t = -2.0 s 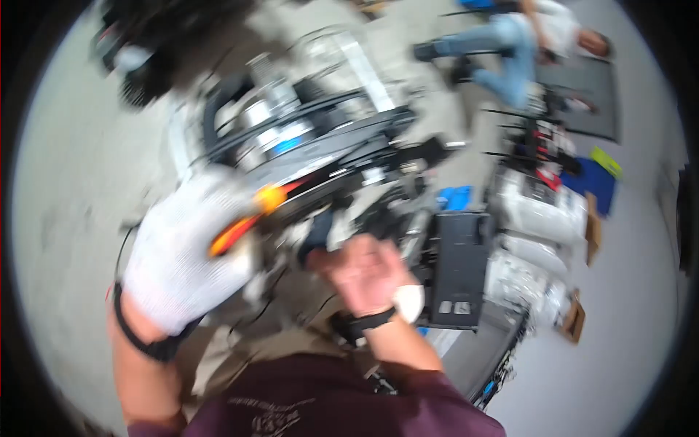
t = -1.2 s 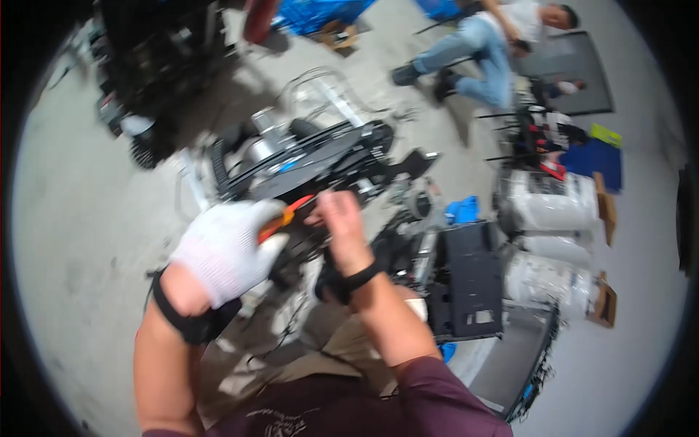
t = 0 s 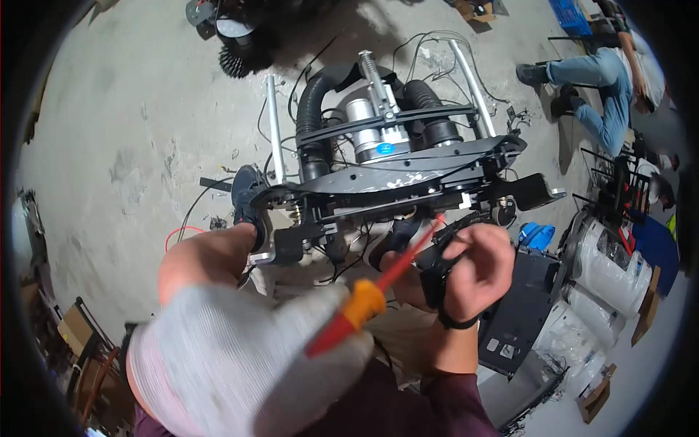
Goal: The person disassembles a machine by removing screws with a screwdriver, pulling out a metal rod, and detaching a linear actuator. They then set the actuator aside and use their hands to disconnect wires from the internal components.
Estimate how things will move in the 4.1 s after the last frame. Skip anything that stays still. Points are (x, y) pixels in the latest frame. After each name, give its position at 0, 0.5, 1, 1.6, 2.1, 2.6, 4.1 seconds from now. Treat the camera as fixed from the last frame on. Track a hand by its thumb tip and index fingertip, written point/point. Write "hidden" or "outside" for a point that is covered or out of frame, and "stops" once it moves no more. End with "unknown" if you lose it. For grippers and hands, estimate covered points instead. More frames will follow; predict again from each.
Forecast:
red and yellow screwdriver: (366, 299) (494, 311) (533, 250) (489, 215) (450, 218) (441, 221) (340, 241)
left hand: (320, 328)/(320, 284) (300, 42)/(315, 39) (394, 106)/(380, 104) (402, 103)/(397, 109) (398, 119)/(384, 112) (393, 96)/(385, 105) (399, 95)/(374, 104)
right hand: (446, 257)/(472, 231) (478, 327)/(513, 295) (549, 283)/(558, 233) (500, 234)/(529, 206) (445, 226)/(478, 221) (438, 227)/(467, 228) (331, 224)/(337, 220)

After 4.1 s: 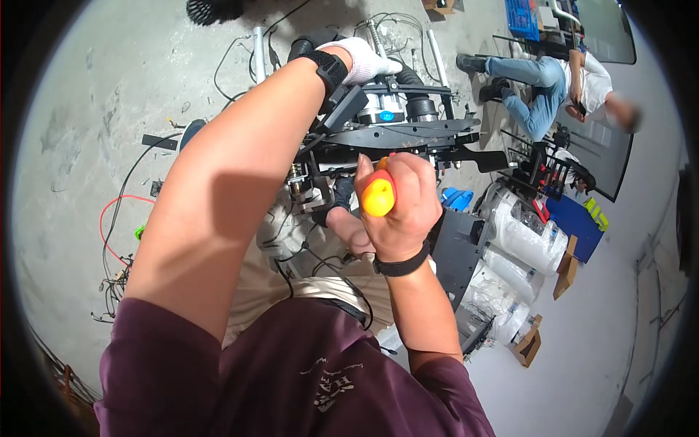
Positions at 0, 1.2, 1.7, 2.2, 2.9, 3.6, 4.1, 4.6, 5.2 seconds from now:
red and yellow screwdriver: (381, 179) (456, 162) (456, 161) (447, 154) (435, 152) (440, 153) (433, 158) (432, 158) (417, 158)
right hand: (366, 166)/(386, 160) (465, 151)/(480, 156) (471, 151)/(483, 156) (501, 146)/(501, 149) (487, 146)/(480, 150) (502, 159)/(491, 167) (489, 171)/(479, 176) (487, 174)/(477, 179) (452, 162)/(445, 168)

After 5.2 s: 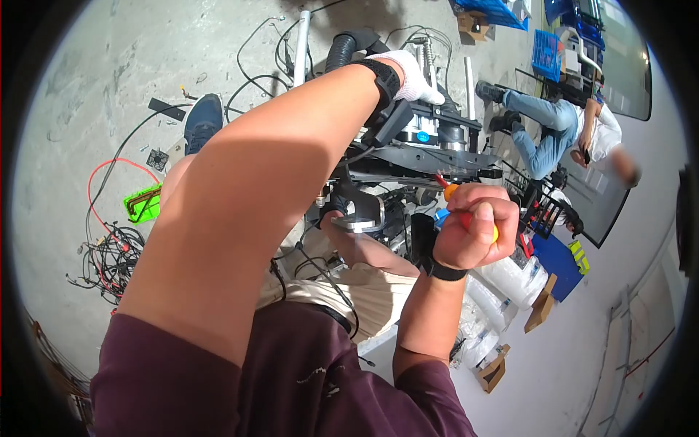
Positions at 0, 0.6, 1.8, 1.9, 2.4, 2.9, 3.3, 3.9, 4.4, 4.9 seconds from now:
red and yellow screwdriver: (453, 194) (469, 193) (479, 220) (479, 225) (478, 270) (417, 217) (423, 215) (420, 215) (406, 248) (415, 211)
black machine assembly with actuator and hoses: (415, 160) (413, 157) (408, 153) (407, 152) (427, 199) (424, 186) (417, 209) (421, 216) (435, 191) (433, 183)
left hand: (443, 104)/(403, 86) (440, 103)/(401, 84) (436, 98)/(402, 78) (434, 94)/(398, 79) (442, 99)/(406, 69) (358, 269)/(370, 223) (353, 292)/(366, 264) (341, 301)/(366, 270) (390, 191)/(397, 155) (386, 186)/(381, 160)
right hand: (487, 207)/(475, 208) (516, 212)/(503, 213) (532, 249)/(516, 248) (530, 258)/(516, 254) (464, 257)/(477, 238) (406, 211)/(417, 202) (405, 206)/(418, 200) (405, 207)/(420, 198) (432, 219)/(431, 214) (399, 198)/(410, 194)

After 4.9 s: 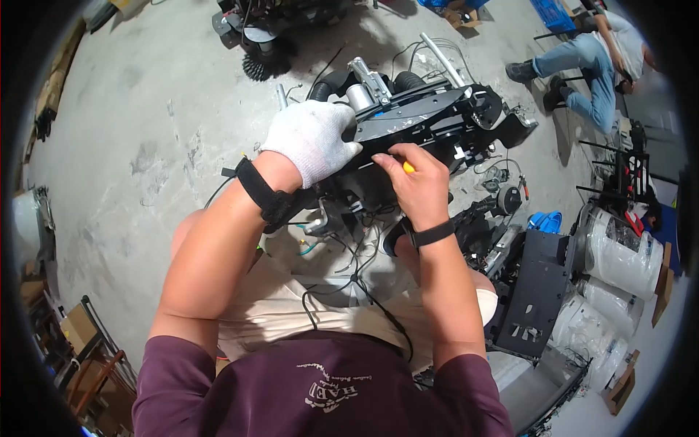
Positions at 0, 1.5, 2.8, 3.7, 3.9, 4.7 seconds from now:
red and yellow screwdriver: (408, 168) (419, 182) (376, 248) (422, 248) (386, 276) (366, 259)
black machine assembly with actuator and hoses: (401, 129) (387, 135) (392, 138) (389, 134) (394, 138) (393, 156)
left hand: (353, 147)/(343, 130) (347, 140)/(340, 127) (332, 94)/(320, 82) (347, 101)/(336, 89) (374, 108)/(355, 109) (354, 121)/(359, 109)
right hand: (381, 158)/(395, 153) (386, 177)/(396, 164) (382, 234)/(385, 237) (431, 217)/(431, 219) (395, 262)/(394, 261) (371, 238)/(377, 230)

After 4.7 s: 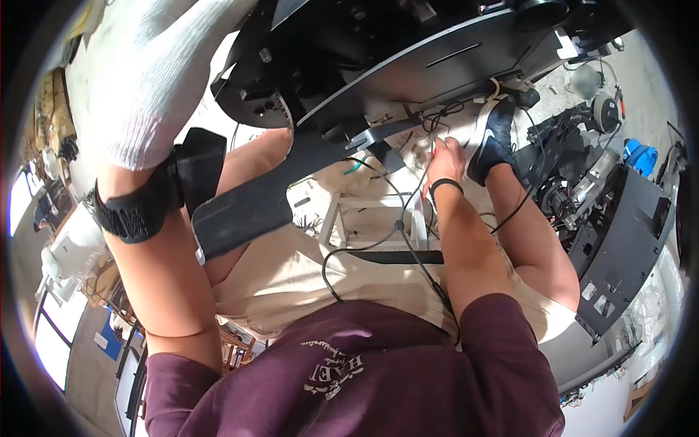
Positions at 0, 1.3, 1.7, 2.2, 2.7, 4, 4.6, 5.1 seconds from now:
red and yellow screwdriver: (429, 175) (447, 167) stops
black machine assembly with actuator and hoses: (399, 38) outside (343, 13) (229, 111) (252, 73) (249, 73) (248, 74) (246, 78)
thin brown metal rod: hidden hidden hidden (629, 213) outside outside outside outside
left hand: outside outside outside (49, 101)/(88, 32) (76, 51)/(115, 8) unknown
right hand: (433, 150)/(441, 139) (403, 151)/(405, 148) (463, 148)/(465, 151) (631, 208)/(626, 177) (390, 9)/(411, 2) outside/(428, 15) outside/(436, 17) (348, 11)/(381, 11)

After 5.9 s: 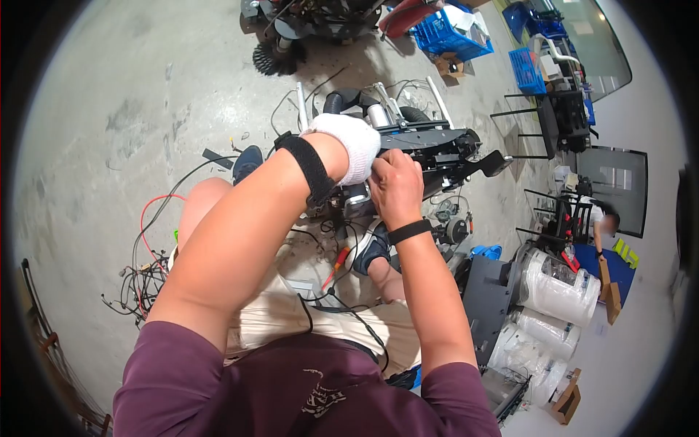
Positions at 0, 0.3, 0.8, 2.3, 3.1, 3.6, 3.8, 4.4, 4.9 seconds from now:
black machine assembly with actuator and hoses: (393, 153) (392, 151) (392, 160) (406, 163) (402, 155) stops
thin brown metal rod: (379, 156) (361, 171) (434, 176) (411, 200) (407, 195) stops
left hand: (367, 168)/(357, 161) (352, 163)/(344, 155) (415, 147)/(398, 154) (390, 176)/(380, 167) (387, 182)/(386, 172) (389, 184)/(389, 178) (389, 184)/(389, 178) (388, 179)/(389, 172) (371, 94)/(366, 96)
right hand: (370, 173)/(373, 171) (360, 173)/(362, 169) (465, 180)/(462, 174) (419, 203)/(410, 211) (414, 195)/(406, 200) (412, 201)/(415, 197) (406, 203)/(410, 195) (404, 203)/(405, 197) (415, 202)/(405, 200)

